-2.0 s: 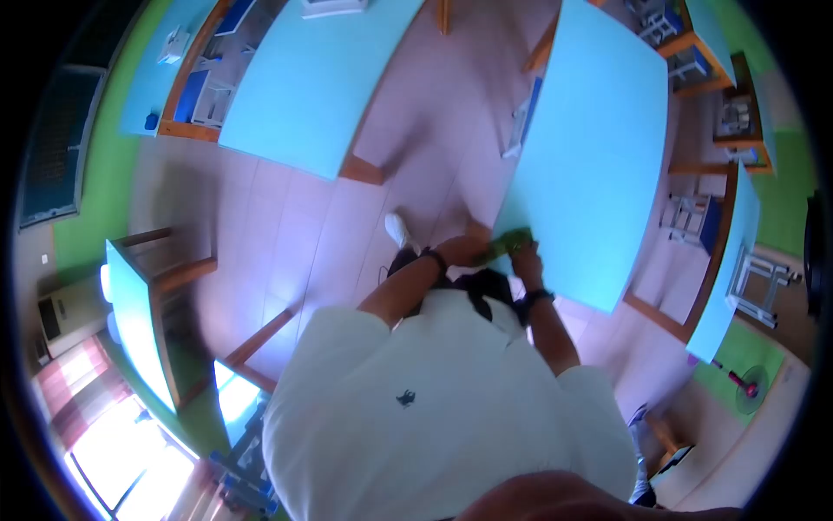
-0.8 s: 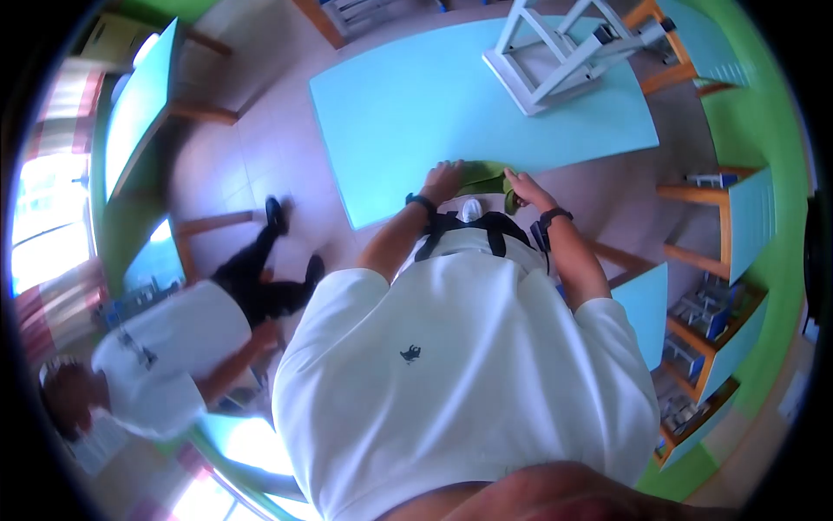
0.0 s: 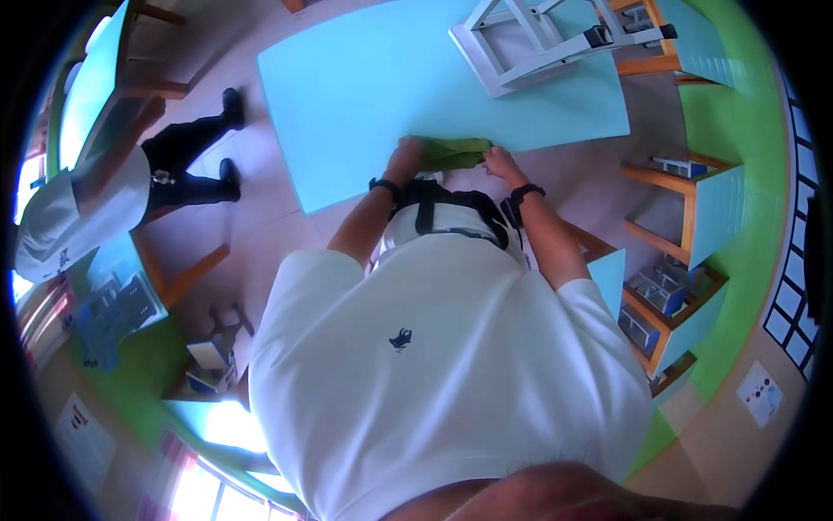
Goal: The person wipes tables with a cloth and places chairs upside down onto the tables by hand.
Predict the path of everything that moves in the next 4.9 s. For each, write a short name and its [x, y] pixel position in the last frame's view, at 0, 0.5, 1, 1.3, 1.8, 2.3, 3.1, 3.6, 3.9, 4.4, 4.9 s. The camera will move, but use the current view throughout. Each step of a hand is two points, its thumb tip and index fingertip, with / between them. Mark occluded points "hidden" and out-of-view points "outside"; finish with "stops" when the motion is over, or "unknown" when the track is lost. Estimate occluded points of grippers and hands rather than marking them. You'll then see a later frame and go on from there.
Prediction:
green cloth: [453, 152] [417, 132] [558, 123] [586, 109] [580, 116] [574, 112] [610, 75] [632, 89] [681, 109] [700, 144] [708, 128]
gray stool with blue seat: [536, 39] [536, 39] [536, 39] [536, 39] [536, 39] [564, 20] [559, 50] [592, 80] [630, 83] [647, 100] [690, 109]
left hand: [417, 156]/[420, 142] [412, 156]/[396, 123] [541, 152]/[551, 122] [587, 120]/[591, 111] [614, 79]/[624, 60] [624, 52]/[615, 33] [616, 82]/[611, 77] [646, 89]/[648, 78] [675, 104]/[680, 94] [697, 95]/[693, 80] [605, 123]/[578, 108]
right hand: [480, 150]/[483, 155] [433, 150]/[430, 132] [568, 137]/[567, 126] [583, 119]/[588, 106] [587, 132]/[582, 121] [567, 125]/[566, 115] [615, 86]/[608, 72] [634, 99]/[631, 88] [688, 138]/[680, 115] [702, 138]/[691, 121] [712, 119]/[707, 111]

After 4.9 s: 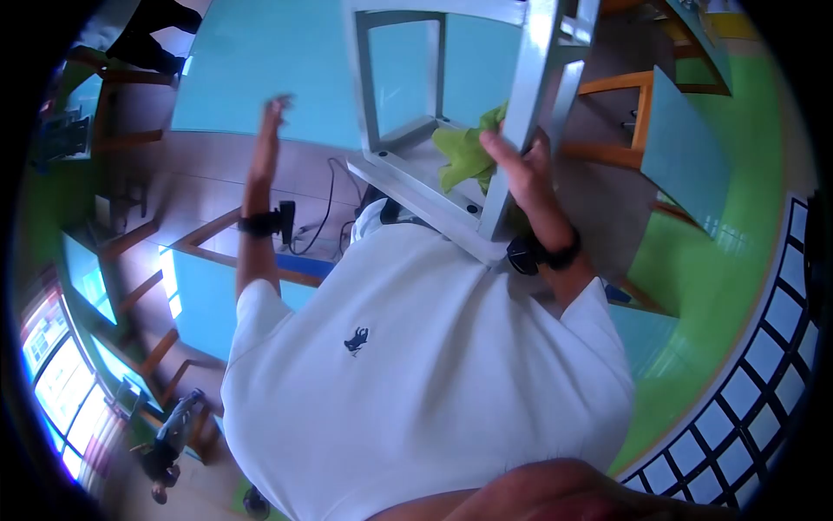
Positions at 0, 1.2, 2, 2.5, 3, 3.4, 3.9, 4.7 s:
green cloth: [469, 152] [617, 197] [553, 260] [600, 265] [637, 253] [635, 295] [651, 251] [680, 131]
gray stool with blue seat: [462, 124] [531, 158] [534, 195] [583, 205] [598, 212] [597, 287] [614, 256] [627, 113]
left hand: [278, 108]/[290, 95] [396, 125]/[397, 38] [406, 180]/[445, 115] [506, 214]/[523, 147] [560, 247]/[552, 183] [560, 323]/[554, 266] [591, 313]/[578, 257] [649, 206]/[607, 157]
right hand: [486, 138]/[487, 127] [688, 196]/[668, 176] [591, 273]/[589, 235] [620, 275]/[603, 253] [660, 259]/[632, 252] [661, 302]/[638, 295] [679, 254]/[659, 247] [699, 107]/[682, 116]

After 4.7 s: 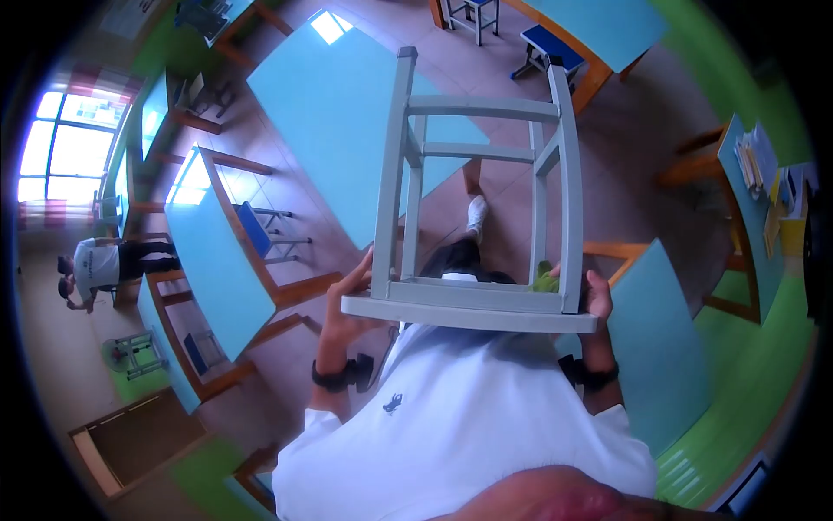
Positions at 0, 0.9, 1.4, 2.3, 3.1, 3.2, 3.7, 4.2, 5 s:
green cloth: [547, 279] [600, 89] [564, 8] outside outside outside hidden hidden hidden
gray stool with blue seat: [475, 228] [521, 23] outside outside outside outside outside outside [411, 69]
left hand: [398, 317]/[375, 239] [485, 114]/[456, 82] [506, 45]/[469, 35] outside outside/[419, 5] outside/[415, 12] [417, 19]/[409, 36] [395, 40]/[396, 53] [426, 114]/[441, 116]
right hand: [603, 259]/[567, 263] [638, 68]/[602, 78] outside/[571, 3] outside outside outside outside outside [391, 66]/[406, 66]

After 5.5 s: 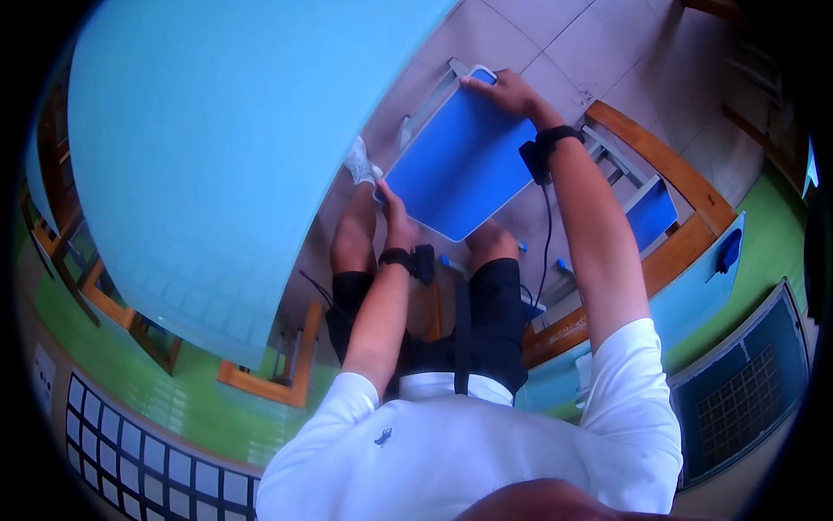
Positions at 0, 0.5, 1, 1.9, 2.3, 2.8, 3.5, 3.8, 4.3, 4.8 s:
green cloth: hidden hidden outside [302, 192] [349, 119] [361, 140] [279, 321] [286, 327] [275, 303] [283, 318]
gray stool with blue seat: [458, 156] [484, 167] stops
left hand: [381, 181]/[402, 178] [376, 177]/[371, 191] [337, 271]/[331, 259] unknown
right hand: [465, 84]/[485, 93] [491, 49]/[506, 45] outside [349, 216]/[293, 189] [372, 142]/[322, 94] [345, 179]/[337, 100] [296, 336]/[281, 318] [319, 341]/[296, 327] [293, 314]/[265, 300] [305, 321]/[285, 317]

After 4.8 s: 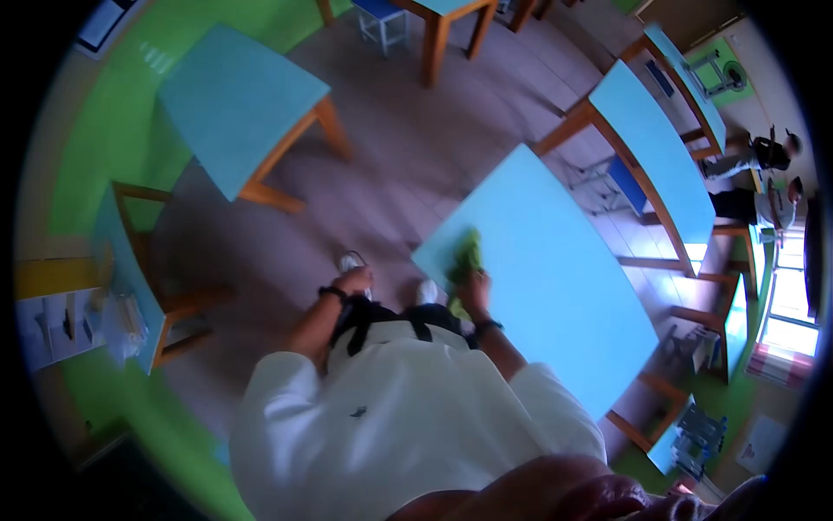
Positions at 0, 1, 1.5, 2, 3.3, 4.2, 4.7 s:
green cloth: [465, 267] [398, 259] [473, 273] [481, 273] [471, 329] [487, 334] [484, 342]
gray stool with blue seat: [494, 387] [494, 387] [494, 387] [494, 387] [494, 387] [479, 382] [495, 351]
left hand: [374, 280]/[373, 275] [385, 261]/[395, 245] [488, 316]/[500, 312] [489, 329]/[502, 319] [491, 372]/[492, 363] [504, 366]/[495, 354] [523, 335]/[520, 323]
right hand: [461, 286]/[465, 269] [399, 263]/[407, 260] [453, 374]/[450, 371] [384, 441]/[382, 443] [447, 408]/[441, 404] [478, 405]/[472, 396] [503, 381]/[496, 373]

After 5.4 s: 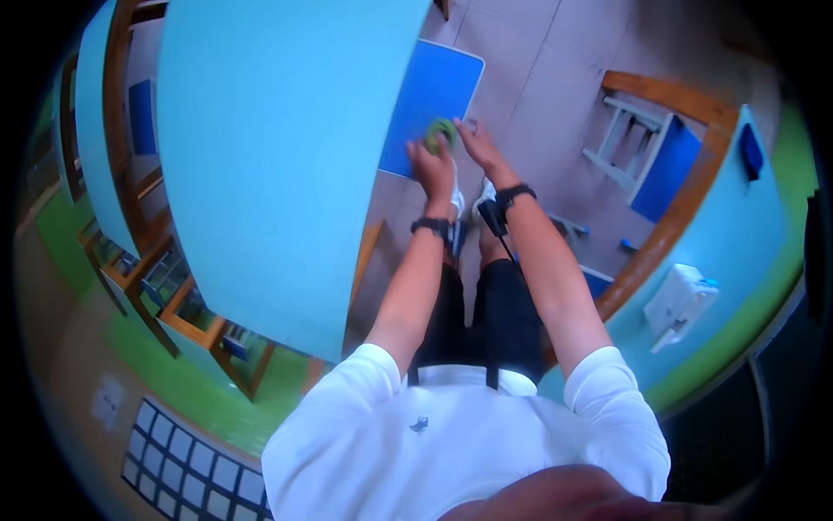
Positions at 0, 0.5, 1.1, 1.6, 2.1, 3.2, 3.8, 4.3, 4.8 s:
green cloth: [440, 134] [470, 208] [293, 258] [314, 243] [314, 243] [314, 243] hidden hidden hidden
left hand: [441, 135]/[430, 140] [463, 277]/[435, 258] [304, 385]/[283, 379] [381, 442]/[373, 434] [392, 414]/[389, 413] [389, 417]/[379, 416] [389, 421]/[388, 419] [386, 393]/[388, 390] [385, 387]/[385, 384]
right hand: [459, 123]/[469, 124] [461, 237]/[431, 241] [304, 350]/[285, 329] [470, 275]/[465, 266] [380, 385]/[380, 378] [382, 404]/[378, 400] [394, 419]/[394, 414] [377, 389]/[369, 385] [367, 377]/[360, 376]

